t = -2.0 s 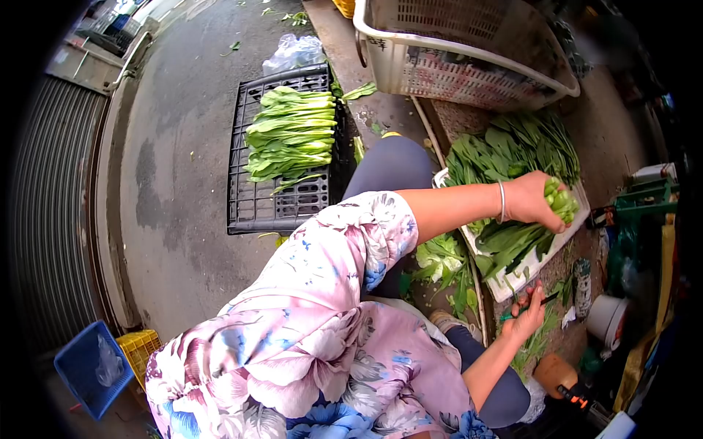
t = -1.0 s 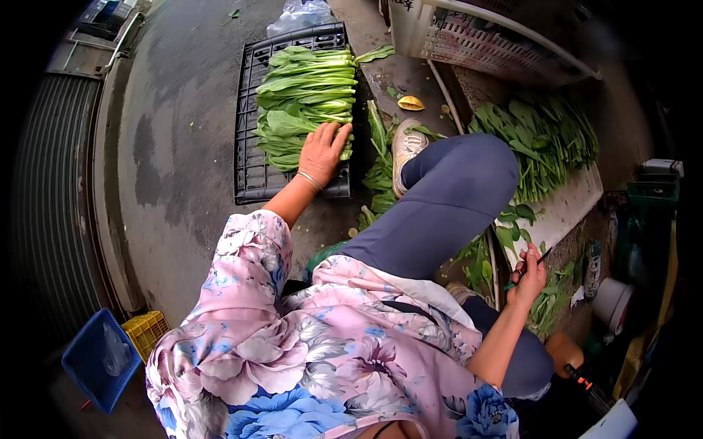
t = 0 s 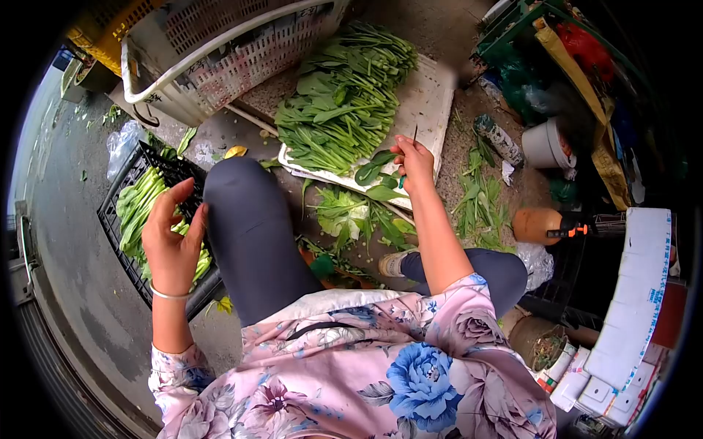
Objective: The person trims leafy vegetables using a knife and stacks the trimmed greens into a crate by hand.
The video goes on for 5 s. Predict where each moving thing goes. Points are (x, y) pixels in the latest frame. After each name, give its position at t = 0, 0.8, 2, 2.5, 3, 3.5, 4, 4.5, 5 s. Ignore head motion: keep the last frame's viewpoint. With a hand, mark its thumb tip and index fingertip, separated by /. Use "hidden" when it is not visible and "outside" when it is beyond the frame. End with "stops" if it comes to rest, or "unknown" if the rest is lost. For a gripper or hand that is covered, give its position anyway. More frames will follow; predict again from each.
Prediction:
small green-handled knife: (410, 154) (406, 90) (405, 147) (394, 99) (387, 92) (381, 87) (399, 109) (387, 131) (372, 140)
bunch of leafy green stalks: hidden (371, 75) (381, 145) (366, 137) (347, 137) (349, 138) (344, 119) (352, 123) (336, 125)
left hand: (202, 207)/(191, 185) (370, 126)/(379, 105) (393, 139)/(392, 147) (396, 148)/(396, 141) (375, 151)/(377, 151) (374, 146)/(373, 147) (350, 106)/(365, 79) (377, 124)/(367, 116) (360, 126)/(347, 131)
right hand: (400, 138)/(396, 139) (390, 89)/(394, 88) (410, 151)/(401, 135) (378, 96)/(385, 97) (369, 113)/(370, 118) (370, 85)/(374, 92) (375, 103)/(380, 102) (387, 125)/(378, 113) (371, 127)/(361, 121)

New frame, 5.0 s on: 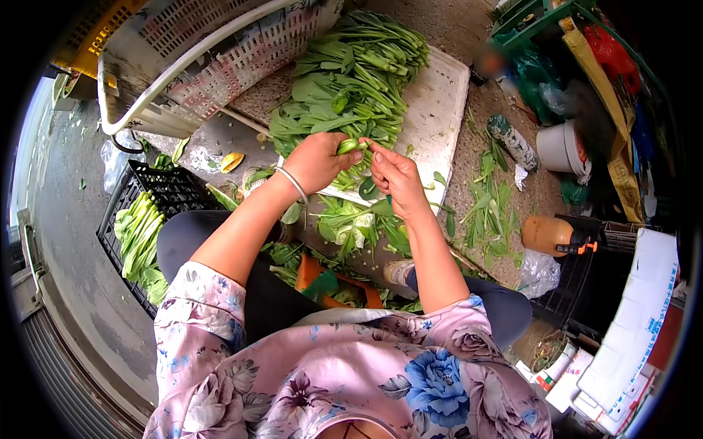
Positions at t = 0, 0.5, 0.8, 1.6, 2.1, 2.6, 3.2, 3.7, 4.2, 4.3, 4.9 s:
small green-handled knife: (377, 168) (399, 134) (392, 84) (412, 99) (421, 133) (445, 157) (418, 184) (432, 196) (403, 232) (405, 229) (426, 192)
bunch of leafy green stalks: (335, 151) (315, 130) (319, 131) (318, 133) (343, 127) (372, 179) (379, 169) (384, 171) (377, 163) (378, 168) (378, 185)
left hand: (362, 155)/(348, 158) (341, 130)/(328, 131) (343, 134)/(332, 124) (346, 138)/(334, 123) (363, 128)/(371, 107) (401, 155)/(394, 154) (404, 150)/(393, 143) (405, 153)/(397, 148) (393, 137)/(399, 137) (396, 146)/(402, 144) (401, 182)/(398, 173)
right hand: (376, 154)/(364, 142) (383, 99)/(383, 97) (371, 86)/(388, 87) (400, 79)/(402, 76) (396, 124)/(397, 115) (420, 151)/(417, 134) (395, 188)/(405, 180) (408, 190)/(410, 186) (393, 240)/(407, 229) (402, 220)/(404, 216) (423, 199)/(422, 169)

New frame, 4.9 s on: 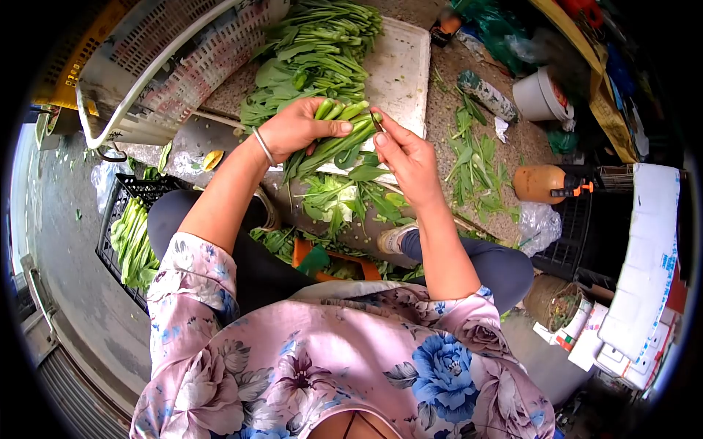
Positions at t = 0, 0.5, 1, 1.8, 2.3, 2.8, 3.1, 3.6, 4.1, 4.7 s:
small green-handled knife: (380, 132) (395, 133) (373, 135) (383, 148) (360, 71) (384, 58) (395, 107) (436, 139) (424, 144) (387, 176)
bunch of leafy green stalks: (333, 136) (331, 144) (328, 151) (331, 168) (308, 136) (305, 124) (319, 121) (326, 150) (333, 147) (341, 166)
left hand: (353, 127)/(352, 122) (354, 138)/(350, 137) (352, 143)/(346, 140) (350, 181)/(355, 136) (334, 142)/(328, 137) (327, 133)/(319, 120) (322, 127)/(346, 103) (353, 176)/(354, 173) (346, 154)/(362, 140) (355, 162)/(346, 152)
right hand: (375, 137)/(373, 112) (388, 135)/(389, 122) (370, 141)/(369, 123) (355, 158)/(354, 148) (345, 78)/(353, 72) (364, 44)/(365, 51) (365, 106)/(368, 106) (426, 117)/(420, 122) (406, 126)/(405, 133) (385, 143)/(373, 148)

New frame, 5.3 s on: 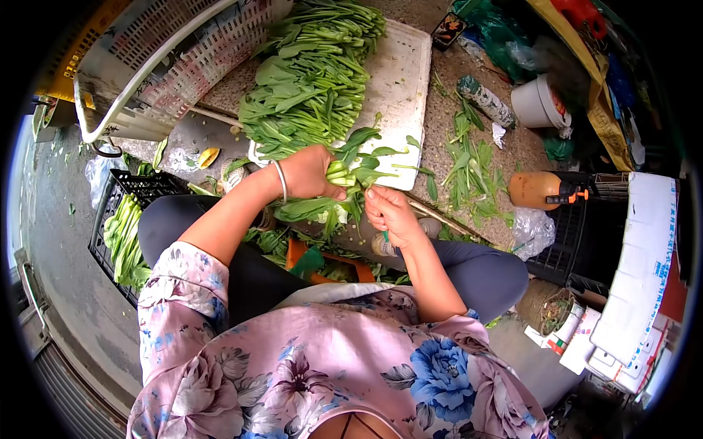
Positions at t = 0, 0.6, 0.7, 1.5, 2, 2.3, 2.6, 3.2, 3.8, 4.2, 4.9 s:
small green-handled knife: (378, 215) (378, 160) (378, 148) (376, 83) (393, 149) (382, 162) (388, 170) (386, 104) (383, 65) (417, 94) (395, 163)
bunch of leafy green stalks: (327, 187) (315, 195) (313, 193) (303, 145) (328, 138) (332, 143) (327, 164) (313, 155) (308, 144) (324, 129) (335, 160)
left hand: (343, 199)/(337, 184) (352, 193)/(349, 192) (353, 194)/(349, 197) (327, 146)/(320, 129) (356, 150)/(349, 138) (361, 154)/(353, 143) (361, 168)/(359, 152) (341, 133)/(346, 121) (346, 133)/(342, 125) (342, 131)/(341, 110) (367, 154)/(362, 142)
right hand: (369, 191)/(371, 204) (359, 203)/(363, 200) (364, 174)/(365, 176) (356, 82)/(361, 80) (382, 133)/(372, 137) (382, 148)/(370, 133) (389, 156)/(369, 145) (388, 154)/(393, 152) (370, 70)/(372, 69) (397, 90)/(398, 86) (396, 152)/(382, 136)

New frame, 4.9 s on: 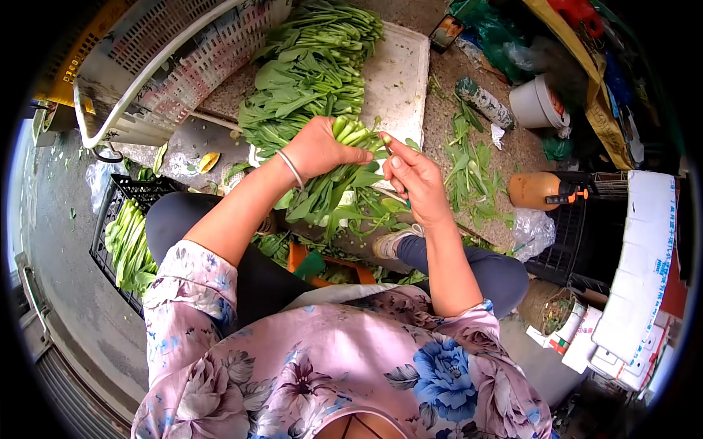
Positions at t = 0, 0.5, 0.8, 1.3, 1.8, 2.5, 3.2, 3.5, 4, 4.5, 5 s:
small green-handled knife: (395, 167) (394, 164) (377, 170) (363, 185) (377, 180) (354, 111) (360, 77) (373, 95) (362, 81) (355, 69) (409, 102)
bunch of leafy green stalks: (335, 165) (332, 169) (329, 176) (327, 167) (321, 176) (305, 162) (302, 155) (301, 135) (300, 130) (296, 130) (310, 124)
left hand: (367, 158)/(362, 146) (363, 167)/(354, 154) (357, 168)/(357, 155) (338, 175)/(327, 157) (347, 174)/(352, 158) (335, 145)/(342, 128) (335, 146)/(335, 137) (312, 139)/(313, 118) (321, 127)/(314, 117) (315, 98)/(318, 93) (332, 131)/(324, 115)
right hand: (396, 156)/(382, 140) (389, 168)/(387, 149) (374, 169)/(369, 152) (360, 170)/(353, 160) (363, 182)/(369, 178) (340, 86)/(342, 88) (339, 75)/(344, 81) (349, 97)/(355, 94) (350, 82)/(352, 78) (346, 71)/(353, 68) (384, 94)/(392, 86)

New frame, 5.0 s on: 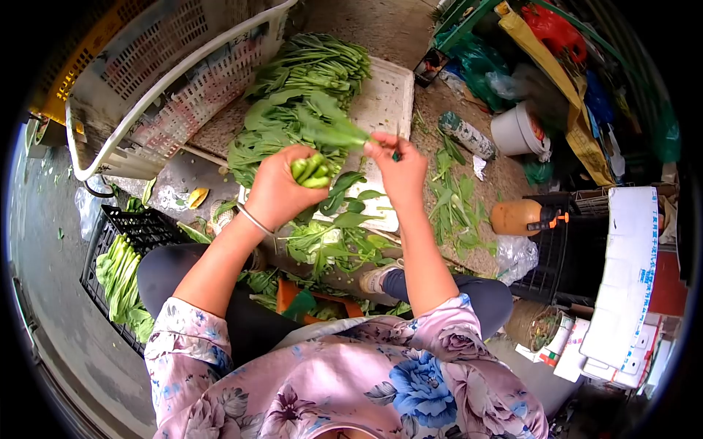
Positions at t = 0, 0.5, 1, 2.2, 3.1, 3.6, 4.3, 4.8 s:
small green-handled knife: (397, 151) (379, 209) (374, 221) (369, 188) (375, 103) (404, 195) (402, 205) (401, 212)
bunch of leafy green stalks: (303, 178) (332, 217) (329, 224) (308, 222) (310, 196) (340, 203) (344, 230) (344, 230)
left hand: (324, 185)/(317, 169) (355, 218)/(350, 204) (355, 224)/(352, 212) (332, 216)/(335, 195) (329, 209)/(327, 187) (349, 220)/(350, 192) (359, 235)/(356, 221) (364, 232)/(366, 213)
right hand: (373, 144)/(380, 135) (377, 197)/(362, 190) (376, 212)/(361, 198) (343, 194)/(336, 186) (365, 83)/(361, 88) (393, 173)/(386, 190) (388, 217)/(386, 226) (386, 200)/(380, 185)

